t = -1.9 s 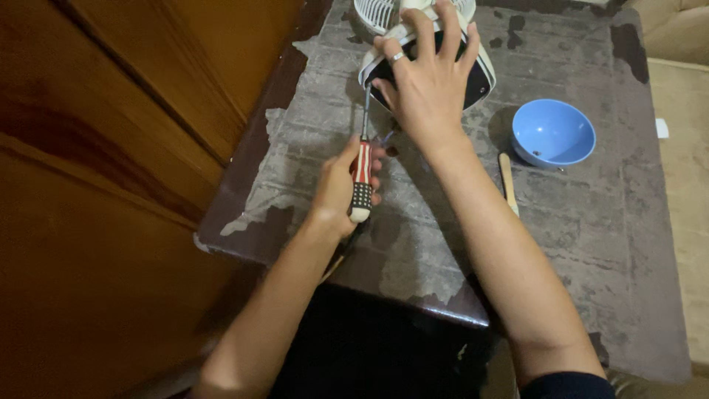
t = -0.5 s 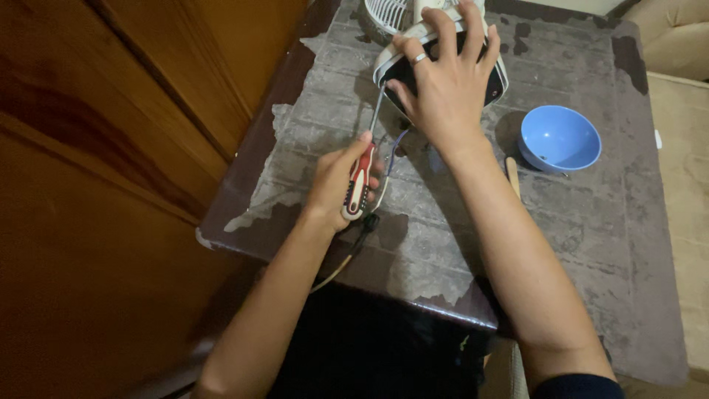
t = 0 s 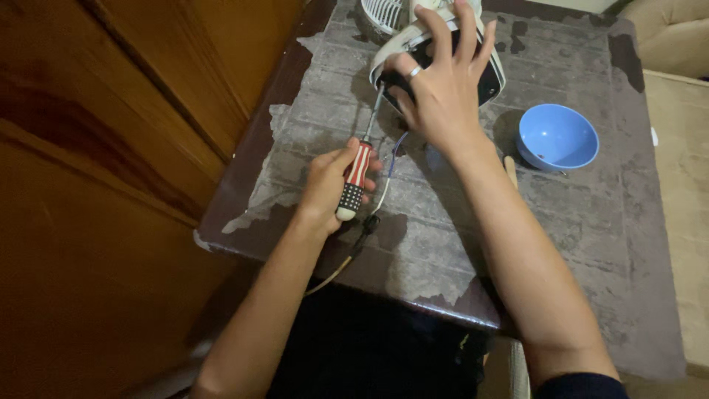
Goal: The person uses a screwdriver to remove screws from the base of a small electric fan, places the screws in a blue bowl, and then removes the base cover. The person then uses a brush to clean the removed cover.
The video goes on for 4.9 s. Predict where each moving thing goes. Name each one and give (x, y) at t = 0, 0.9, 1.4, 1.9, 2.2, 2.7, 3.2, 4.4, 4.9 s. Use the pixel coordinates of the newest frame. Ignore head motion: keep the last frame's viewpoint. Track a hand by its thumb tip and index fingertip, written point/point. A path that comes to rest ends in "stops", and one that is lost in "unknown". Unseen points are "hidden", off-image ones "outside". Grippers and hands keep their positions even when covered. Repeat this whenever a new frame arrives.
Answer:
flag-pattern screwdriver: (361, 162) (328, 161) (330, 165) (396, 176) (462, 172) (484, 161) (483, 158) (506, 58) (522, 72)
small white electric fan: (430, 50) (446, 74) (446, 74) (446, 74) (446, 74) (446, 74) (446, 74) (396, 39) (424, 51)
left hand: (353, 140)/(371, 155) (336, 161)/(324, 160) (338, 162)/(328, 159) (403, 181)/(394, 163) (462, 183)/(455, 168) (488, 167)/(481, 158) (469, 115)/(463, 80) (415, 115)/(403, 93) (421, 121)/(388, 76)
right hand: (398, 93)/(394, 72) (380, 144)/(387, 144) (376, 150)/(376, 146) (504, 147)/(508, 146) (569, 139)/(573, 138) (563, 131)/(566, 137) (501, 137)/(481, 147) (459, 51)/(494, 41) (471, 66)/(514, 32)

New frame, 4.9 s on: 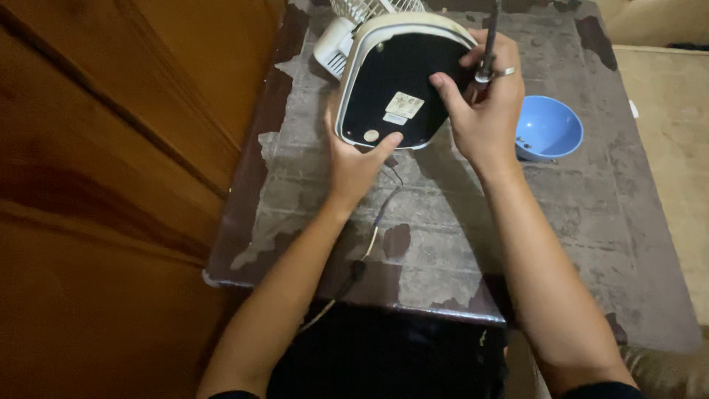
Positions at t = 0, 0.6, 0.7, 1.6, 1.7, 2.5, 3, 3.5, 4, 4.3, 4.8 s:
flag-pattern screwdriver: (483, 78) (478, 92) (466, 113) (433, 155) (432, 155) (453, 153) (442, 84) (457, 97) (473, 112) (480, 104) (472, 102)
small white electric fan: (388, 69) (400, 74) (402, 73) (406, 80) (405, 80) (407, 75) (411, 69) (422, 58) (415, 62) (411, 65) (407, 65)
small metal screw: (380, 47) (380, 47) (380, 47) (380, 47) (380, 47) (380, 47) (424, 65) (427, 64) stops
left hand: (395, 135)/(356, 96) (402, 122)/(379, 83) (402, 122)/(380, 85) (397, 120)/(385, 80) (396, 121)/(384, 81) (397, 123)/(392, 81) (405, 123)/(405, 79) (436, 83)/(442, 68) (426, 84)/(431, 67) (408, 75)/(401, 39) (401, 79)/(397, 44)
right hand: (434, 78)/(469, 42) (466, 102)/(473, 64) (455, 120)/(460, 77) (429, 147)/(429, 123) (428, 149)/(426, 124) (443, 127)/(441, 113) (473, 126)/(454, 93) (474, 124)/(465, 99) (491, 122)/(498, 119) (481, 123)/(506, 114) (478, 134)/(513, 103)

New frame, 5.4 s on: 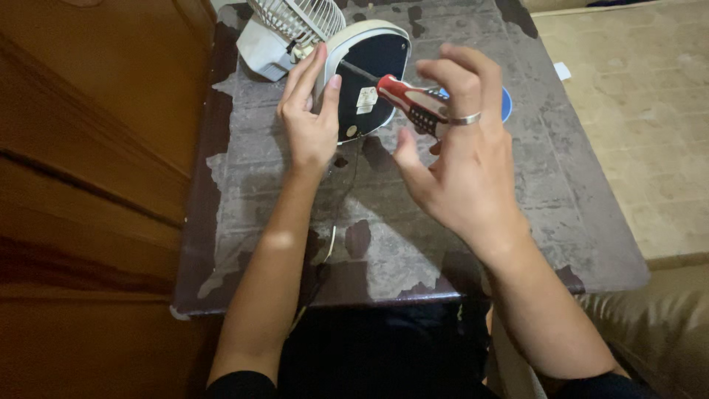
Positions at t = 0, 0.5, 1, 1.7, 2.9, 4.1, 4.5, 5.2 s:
flag-pattern screwdriver: (395, 91) (393, 102) (390, 99) (392, 91) (389, 95) (401, 98) (397, 101) (422, 109)
right hand: (405, 121)/(427, 65) (400, 127)/(419, 88) (403, 122)/(433, 79) (401, 122)/(415, 69) (386, 131)/(428, 56) (405, 119)/(422, 80) (402, 114)/(421, 88) (394, 120)/(401, 112)

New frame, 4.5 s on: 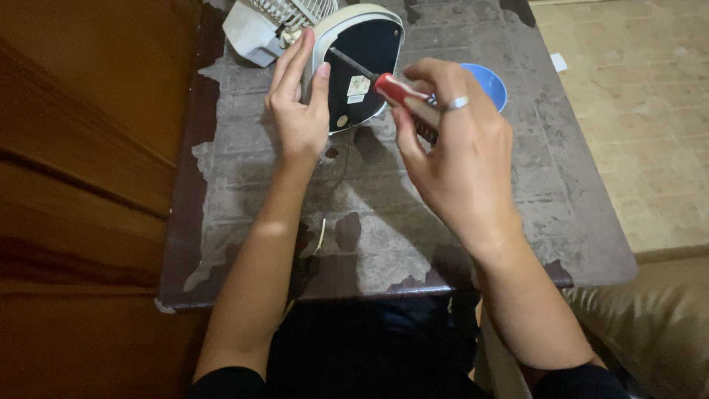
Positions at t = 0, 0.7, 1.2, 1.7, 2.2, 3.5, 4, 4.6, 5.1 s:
flag-pattern screwdriver: (391, 89) (416, 98) (360, 54) (340, 60) (370, 42) (479, 76) (452, 82) (460, 74) (462, 75)
left hand: (323, 65)/(308, 28) (321, 68)/(306, 32) (319, 71)/(307, 35) (318, 73)/(309, 37) (322, 72)/(309, 35) (439, 109)/(442, 88) (375, 42)/(383, 1) (377, 47)/(384, 4) (375, 48)/(383, 7)
right hand: (396, 103)/(416, 75) (387, 109)/(394, 100) (331, 58)/(343, 57) (333, 68)/(340, 49) (350, 45)/(358, 37) (473, 89)/(483, 78) (449, 98)/(464, 72) (457, 86)/(466, 63) (460, 87)/(466, 64)

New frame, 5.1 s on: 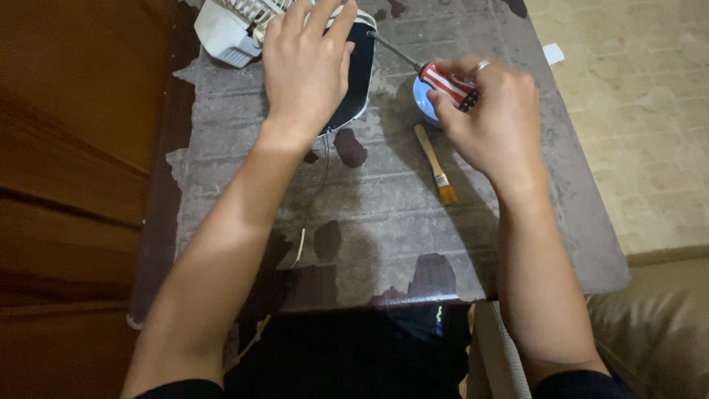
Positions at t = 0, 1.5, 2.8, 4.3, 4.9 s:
flag-pattern screwdriver: (436, 79) (426, 82) (431, 71) (436, 51) (439, 54)
right hand: (435, 91)/(441, 67) (432, 99)/(425, 73) (441, 67)/(471, 50) (463, 60)/(485, 51) (482, 57)/(497, 27)

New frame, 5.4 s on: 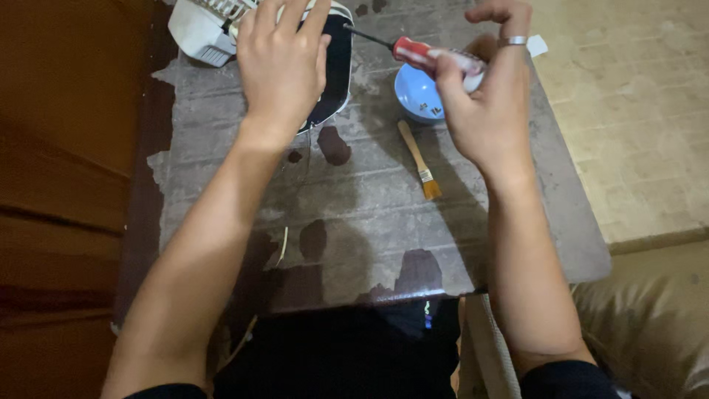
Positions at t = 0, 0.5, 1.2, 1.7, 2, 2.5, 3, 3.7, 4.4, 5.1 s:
flag-pattern screwdriver: (414, 52) (418, 49) (415, 57) (417, 58) (411, 63) (403, 66) (403, 72) (408, 72) (404, 87) (435, 75)
small metal screw: (346, 25) (347, 27) (346, 27) (346, 29) (344, 29) (333, 35) (337, 35) stops
right hand: (447, 60)/(474, 15) (435, 53)/(474, 18) (445, 53)/(465, 24) (447, 52)/(471, 17) (421, 66)/(450, 23) (415, 79)/(442, 30) (418, 76)/(440, 34) (428, 79)/(439, 42) (401, 101)/(405, 70) (405, 68)/(420, 59)

